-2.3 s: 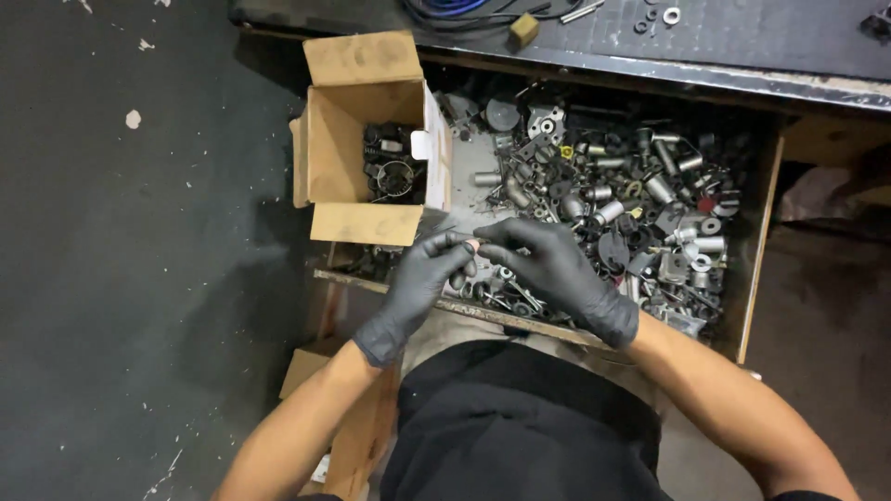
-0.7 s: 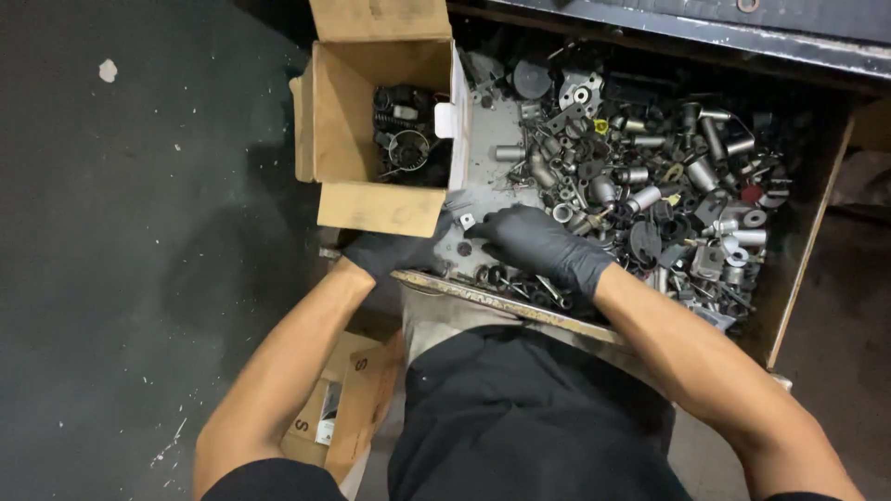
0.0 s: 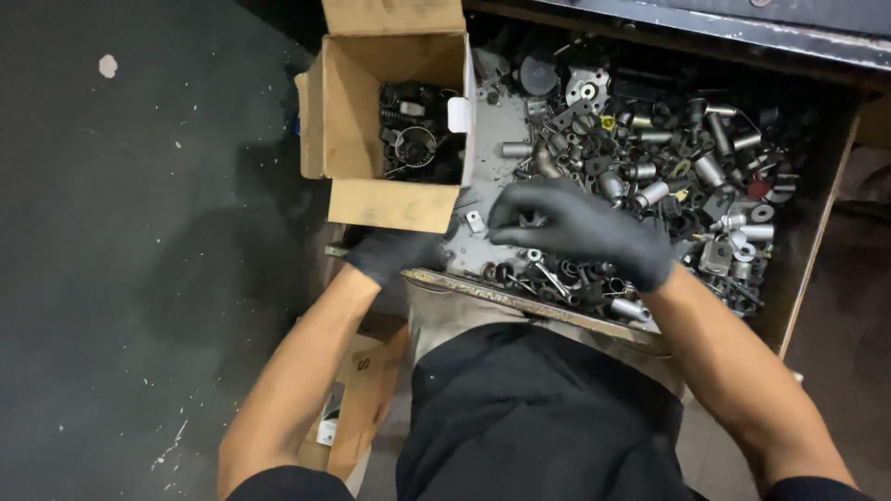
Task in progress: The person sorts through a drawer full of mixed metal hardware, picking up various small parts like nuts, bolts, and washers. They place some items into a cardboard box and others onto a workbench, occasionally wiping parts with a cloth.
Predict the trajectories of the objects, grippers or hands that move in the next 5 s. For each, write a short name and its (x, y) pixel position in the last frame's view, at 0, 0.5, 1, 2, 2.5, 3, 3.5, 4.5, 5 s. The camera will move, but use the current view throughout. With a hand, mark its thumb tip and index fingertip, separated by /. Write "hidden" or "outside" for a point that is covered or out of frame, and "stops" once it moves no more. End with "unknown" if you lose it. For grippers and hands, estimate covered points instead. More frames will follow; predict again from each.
silver link rod with eye ends: (548, 274) (548, 274) (548, 274) (548, 274) (548, 274) (548, 274) (548, 274) (567, 168) (599, 150)
gray steel washer: hidden hidden hidden (542, 213) (603, 183) outside hidden hidden hidden
left hand: (461, 224)/(462, 208) (454, 226)/(452, 210) (475, 240)/(466, 229) (547, 217)/(553, 210) (588, 197)/(598, 175) (521, 223)/(533, 206) (537, 274)/(544, 252) (474, 238)/(452, 227) (599, 217)/(581, 193)
right hand: (490, 245)/(497, 232) (436, 121)/(434, 95) (504, 243)/(491, 225) (537, 236)/(536, 205) (601, 185)/(609, 175) outside (586, 144)/(584, 136) (557, 204)/(548, 187) (574, 175)/(554, 143)

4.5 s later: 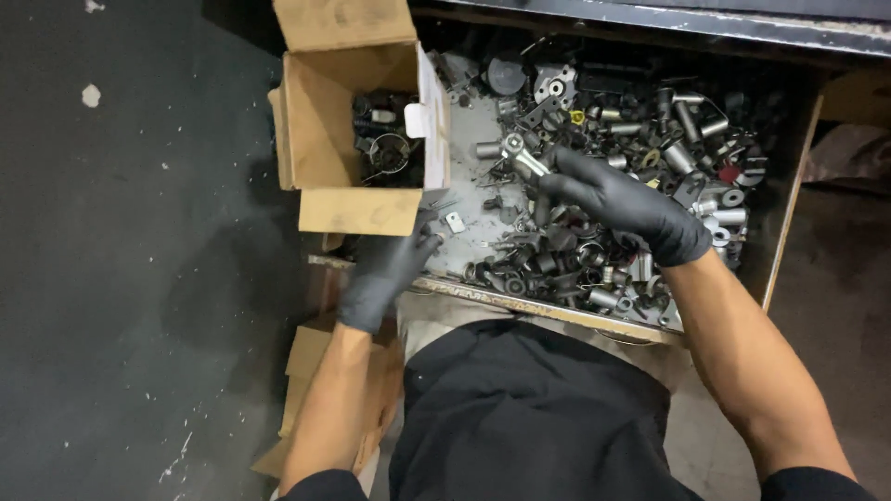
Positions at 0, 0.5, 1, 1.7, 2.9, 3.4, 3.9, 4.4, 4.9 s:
silver link rod with eye ends: (530, 161) (554, 141) (579, 147) (661, 92) hidden outside stops
small square metal plate with hole: (454, 221) (454, 221) (454, 221) (454, 221) (454, 221) (444, 204) hidden hidden hidden
left hand: (450, 236)/(429, 227) (565, 206)/(548, 185) (530, 198)/(523, 204) (424, 172)/(405, 133) (438, 254)/(432, 242) (446, 183)/(450, 186) (456, 251)/(444, 227) (440, 253)/(432, 235) (482, 217)/(483, 194)
right hand: (522, 197)/(515, 181) (531, 168)/(511, 138) (551, 155)/(540, 158) (623, 123)/(618, 136) unknown

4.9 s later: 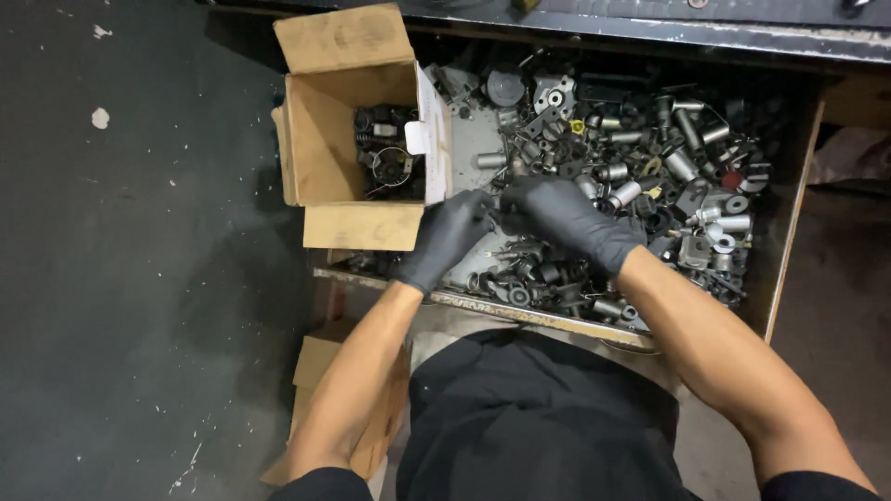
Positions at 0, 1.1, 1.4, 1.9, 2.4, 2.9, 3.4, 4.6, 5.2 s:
left hand: (494, 227)/(494, 205) (505, 263)/(507, 234) (474, 270)/(481, 252) (508, 220)/(524, 214) (491, 250)/(493, 231) (530, 205)/(536, 207) (484, 285)/(492, 272) (521, 228)/(538, 206) (528, 224)/(530, 175)
right hand: (504, 228)/(509, 212) (461, 199)/(446, 159) (495, 113)/(496, 84) (651, 162)/(639, 157) (598, 193)/(588, 178) (608, 190)/(598, 172) (593, 208)/(581, 189) (565, 255)/(563, 223) (564, 236)/(566, 203)

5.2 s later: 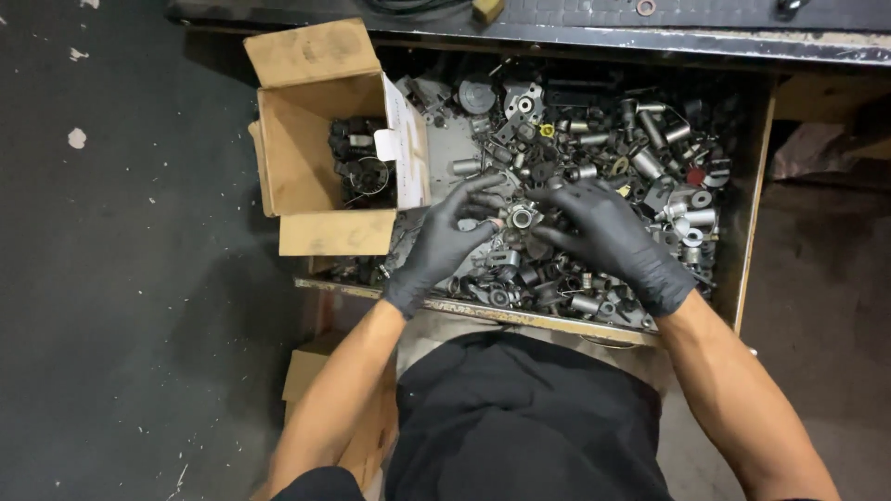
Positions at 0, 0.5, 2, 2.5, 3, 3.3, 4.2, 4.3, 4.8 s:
left hand: (499, 225)/(498, 178) (484, 236)/(480, 198) (685, 356)/(708, 323) (595, 308)/(607, 269) (504, 282)/(495, 269) (518, 222)/(514, 200) (557, 236)/(549, 210) (560, 240)/(550, 214) (561, 240)/(559, 210)
right hand: (536, 236)/(536, 204) (538, 234)/(538, 210) outside (768, 150)/(771, 136) (598, 179)/(591, 168) (596, 178)/(591, 164) (563, 218)/(567, 192) (563, 219)/(566, 193) (575, 238)/(580, 208)

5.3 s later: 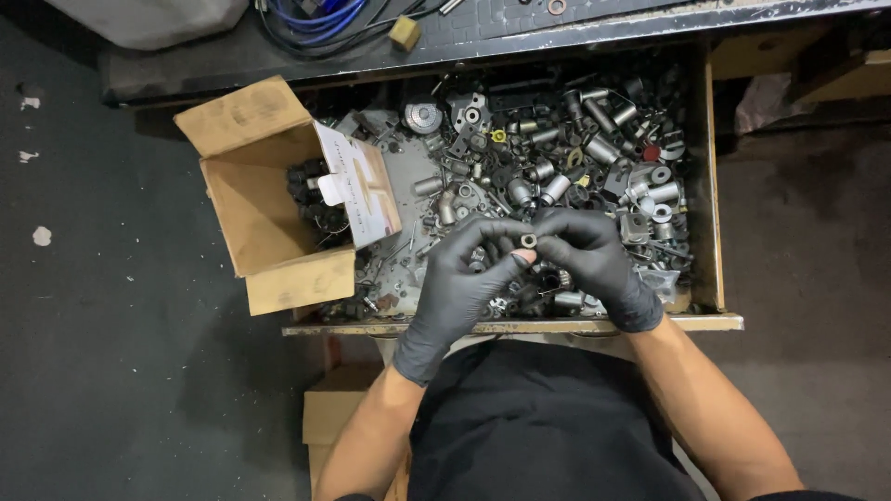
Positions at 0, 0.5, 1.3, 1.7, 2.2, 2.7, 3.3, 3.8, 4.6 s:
brass-colored hex nut: (528, 241) (529, 241) (700, 188) outside outside outside (693, 119) (555, 269) (556, 298)
short silver flange bolt: hidden hidden hidden hidden outside outside (792, 136) (586, 272) (576, 278)
left hand: (535, 254)/(527, 226) (541, 254)/(531, 228) (710, 197)/(703, 169) outside outside outside (697, 133)/(693, 109) (562, 282)/(559, 256) (569, 313)/(550, 265)
right hand: (534, 243)/(529, 243) (533, 245)/(529, 243) (711, 214)/(723, 181) outside outside outside (806, 140)/(807, 101) (586, 290)/(614, 270) (574, 286)/(591, 266)

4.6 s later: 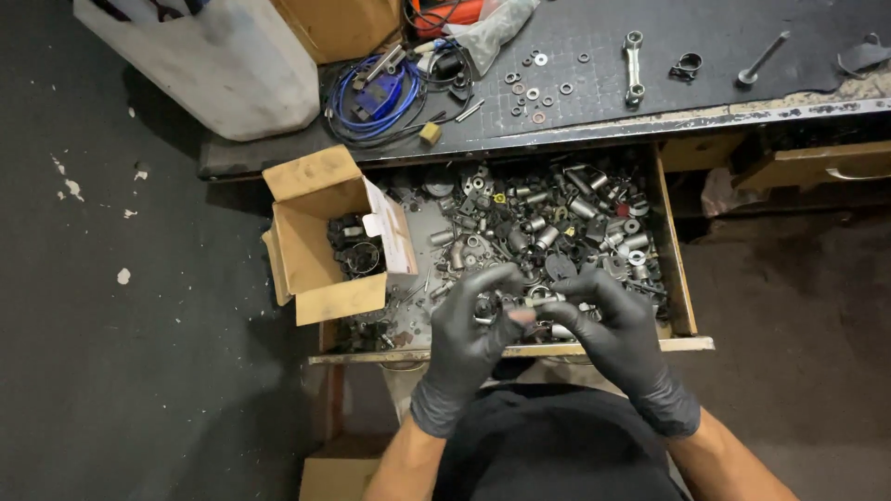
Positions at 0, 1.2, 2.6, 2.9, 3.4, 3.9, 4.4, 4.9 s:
brass-colored hex nut: (528, 302) (542, 301) (570, 277) (579, 274) (584, 271) (588, 268) (585, 255) (569, 253)
short silver flange bolt: (547, 299) (552, 300) (585, 280) (598, 274) (646, 234) (691, 197) (734, 161) (725, 77)
left hand: (536, 312)/(524, 280) (540, 306)/(543, 293) (571, 266)/(577, 277) (577, 261)/(590, 261) (579, 253)/(585, 258) (602, 272)/(596, 254) (594, 262)/(580, 244) (572, 263)/(563, 250)
right hand: (547, 305)/(558, 290) (551, 294)/(548, 302) (575, 295)/(590, 274) (582, 285)/(597, 266) (590, 272)/(587, 268) (599, 271)/(595, 269) (696, 165)/(715, 160) (708, 91)/(739, 54)

